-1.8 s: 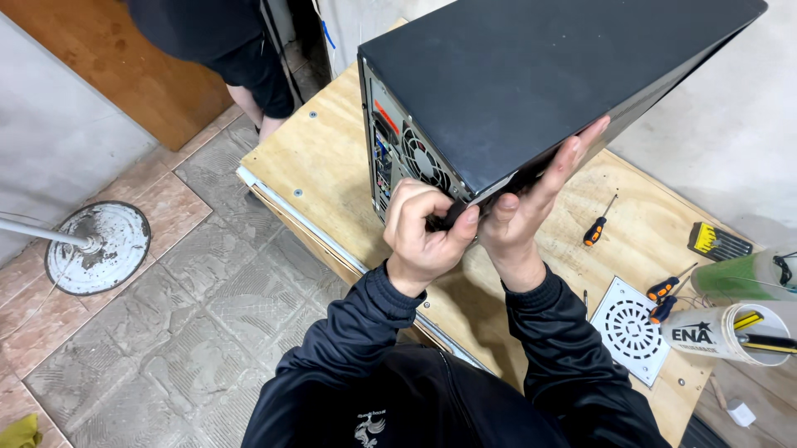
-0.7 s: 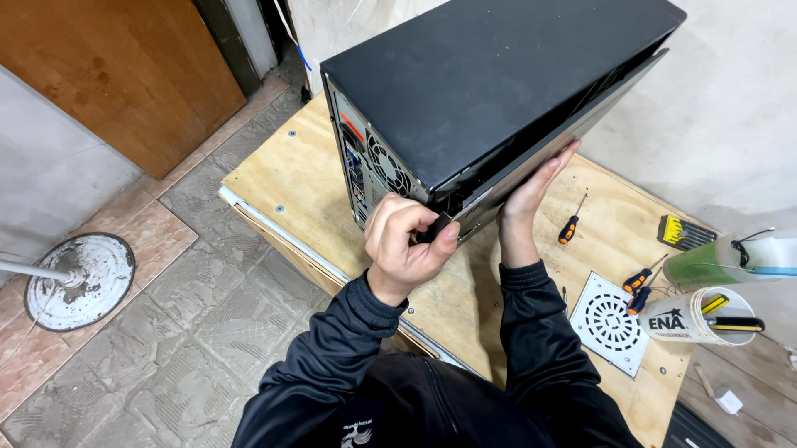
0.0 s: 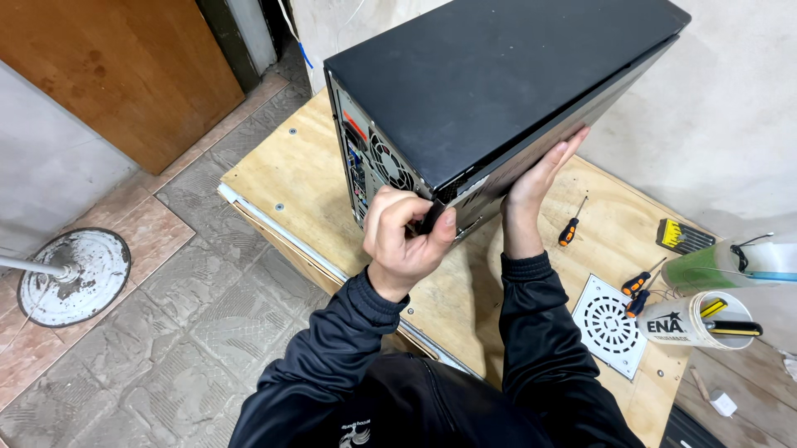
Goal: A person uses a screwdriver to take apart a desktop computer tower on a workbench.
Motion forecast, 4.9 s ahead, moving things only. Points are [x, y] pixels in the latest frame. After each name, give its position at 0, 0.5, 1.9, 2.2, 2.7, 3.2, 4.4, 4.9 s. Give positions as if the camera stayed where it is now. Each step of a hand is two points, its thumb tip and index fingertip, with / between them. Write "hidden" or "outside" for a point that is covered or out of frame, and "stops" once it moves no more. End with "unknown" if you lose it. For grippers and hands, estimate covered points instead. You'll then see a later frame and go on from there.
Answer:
black desktop computer tower: [473, 122] [473, 122] [499, 116] [507, 113] [490, 114] [487, 107] [481, 81] [509, 75]
black case side panel: [538, 147] [536, 148] [531, 162] [537, 157] [532, 159] [531, 155] [550, 142] hidden
left hand: [455, 210]/[428, 207] [445, 202]/[421, 195] [416, 187]/[447, 163] [416, 195]/[443, 160] [432, 258]/[392, 207] [432, 235]/[358, 175] [443, 209]/[382, 143] [506, 214]/[443, 161]
right hand: [565, 146]/[591, 130] [561, 145]/[588, 130] [581, 141]/[633, 98] [610, 123]/[623, 99] [606, 114]/[609, 97] [605, 120]/[589, 109] [604, 99]/[614, 81] [569, 124]/[580, 106]

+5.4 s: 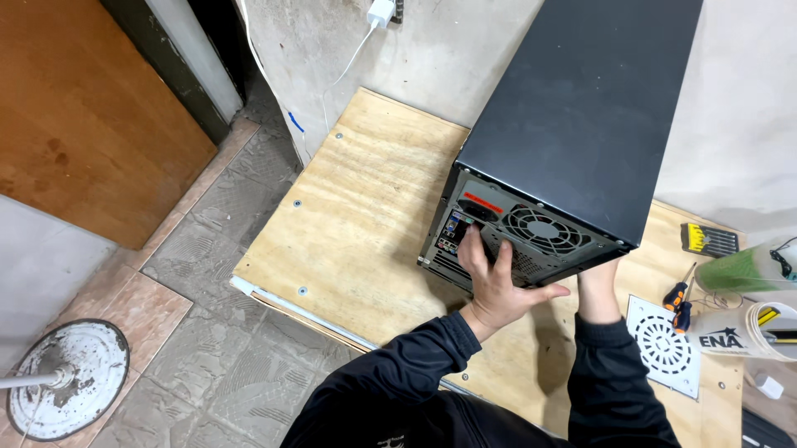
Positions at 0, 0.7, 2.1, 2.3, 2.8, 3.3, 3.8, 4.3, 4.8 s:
black desktop computer tower: [567, 149] [561, 167] [532, 201] [527, 208] [524, 206] [524, 200] [527, 200] [530, 187] [530, 187]
small metal screw: hidden hidden hidden hidden hidden hidden [588, 291] [591, 270] [597, 260]
left hand: [568, 288]/[507, 240] [545, 288]/[513, 249] [653, 275]/[630, 216] [655, 275]/[628, 216] [648, 274]/[634, 216] [620, 256]/[635, 214] [623, 249]/[687, 203] [601, 245]/[645, 223] [613, 237]/[636, 227]
right hand: [594, 235]/[598, 216] [548, 286]/[565, 262] [547, 432]/[544, 439] [564, 425]/[560, 426] [552, 354]/[550, 347] [563, 349]/[559, 346] [588, 292]/[589, 297] [597, 265]/[597, 272] [600, 261]/[603, 266]

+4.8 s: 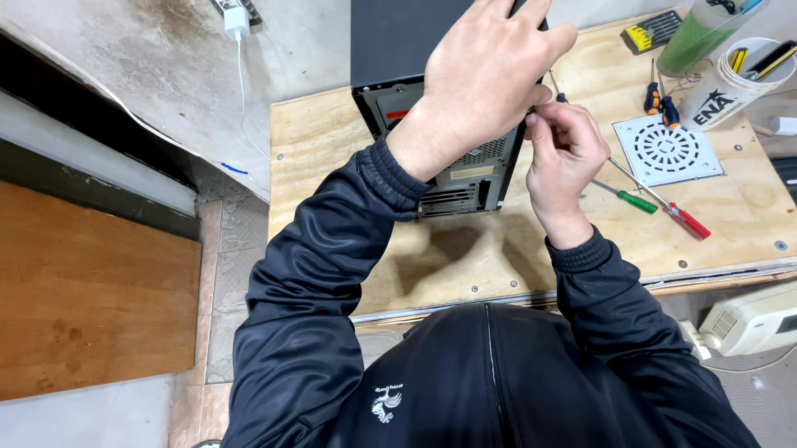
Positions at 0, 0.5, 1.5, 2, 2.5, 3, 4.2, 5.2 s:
small metal screw: [532, 111] [536, 113] [533, 109] [529, 118] [526, 123] [522, 133] [529, 104] [533, 104]
left hand: [530, 80]/[539, 56] [530, 66]/[537, 71] [530, 105]/[536, 103] [534, 97]/[537, 98] [536, 99]/[547, 84] [532, 102]/[534, 97] [537, 64]/[539, 64] [539, 96]/[526, 102]
right hand: [535, 110]/[540, 112] [531, 110]/[538, 116] [528, 115]/[539, 115] [533, 120]/[541, 121] [531, 129]/[529, 127] [527, 139]/[528, 135] [528, 106]/[533, 111] [539, 92]/[543, 124]

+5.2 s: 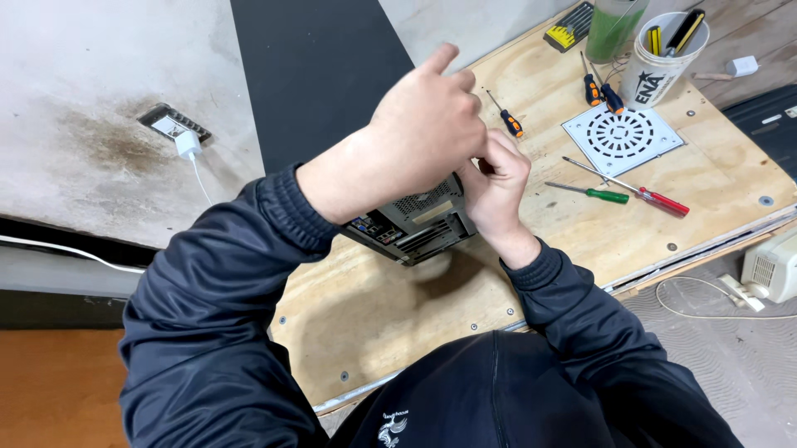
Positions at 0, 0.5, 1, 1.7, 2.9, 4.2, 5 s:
red-handled screwdriver: [631, 188] [631, 188] [631, 188] [631, 188] [631, 188] [545, 255] [537, 240]
left hand: [456, 144]/[447, 153] [450, 139]/[427, 128] [451, 138]/[425, 129] [449, 138]/[437, 112] [442, 140]/[437, 114] [457, 139]/[456, 97] [466, 133]/[462, 85]
right hand: [452, 143]/[468, 169] [450, 150]/[459, 155] [467, 155]/[463, 151] [454, 150]/[457, 155] [455, 189]/[464, 173] [578, 298]/[588, 280] [563, 286]/[574, 268]

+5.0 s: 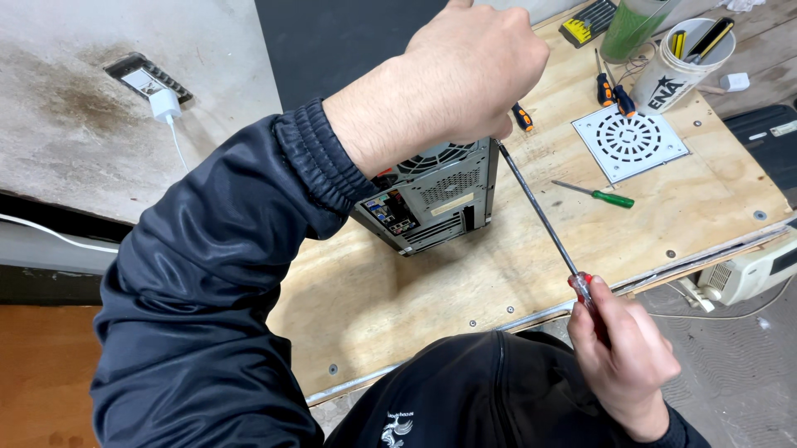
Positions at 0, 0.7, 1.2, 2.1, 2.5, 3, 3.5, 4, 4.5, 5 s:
red-handled screwdriver: [564, 253] [573, 259] [570, 264] [579, 244] [576, 247] [575, 245] [583, 242] [594, 223] [562, 245] [570, 237]
left hand: [501, 134]/[503, 82] [502, 133]/[502, 81] [502, 129]/[499, 79] [508, 130]/[517, 74] [511, 123]/[515, 71] [509, 121]/[516, 77] [511, 119]/[511, 78] [501, 114]/[513, 79] [502, 115]/[497, 93] [501, 111]/[520, 75]
right hand: [585, 301]/[598, 283] [586, 313]/[626, 313] [585, 309]/[610, 307] [593, 295]/[609, 284] [592, 273]/[558, 280] [643, 309]/[608, 247] [582, 306]/[598, 254] [635, 247]/[614, 238] [566, 309]/[583, 272] [601, 280]/[615, 262]

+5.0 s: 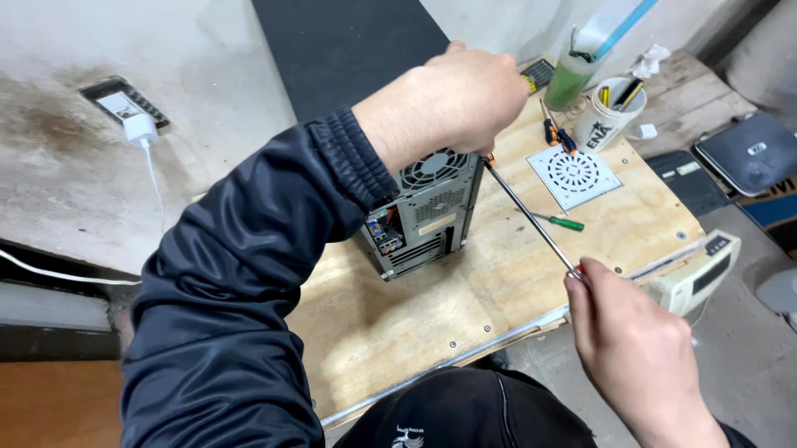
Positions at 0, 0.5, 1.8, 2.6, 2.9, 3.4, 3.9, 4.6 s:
left hand: [481, 144]/[495, 115] [481, 141]/[482, 126] [485, 134]/[497, 110] [484, 131]/[487, 124] [490, 139]/[504, 112] [490, 134]/[488, 127] [488, 138]/[500, 122] [484, 136]/[482, 131]
right hand: [576, 286]/[585, 270] [584, 312]/[575, 262] [573, 248]/[540, 266] [593, 287]/[582, 252] [562, 269]/[550, 267] [551, 274]/[579, 248] [589, 267]/[588, 274] [562, 276]/[563, 304]

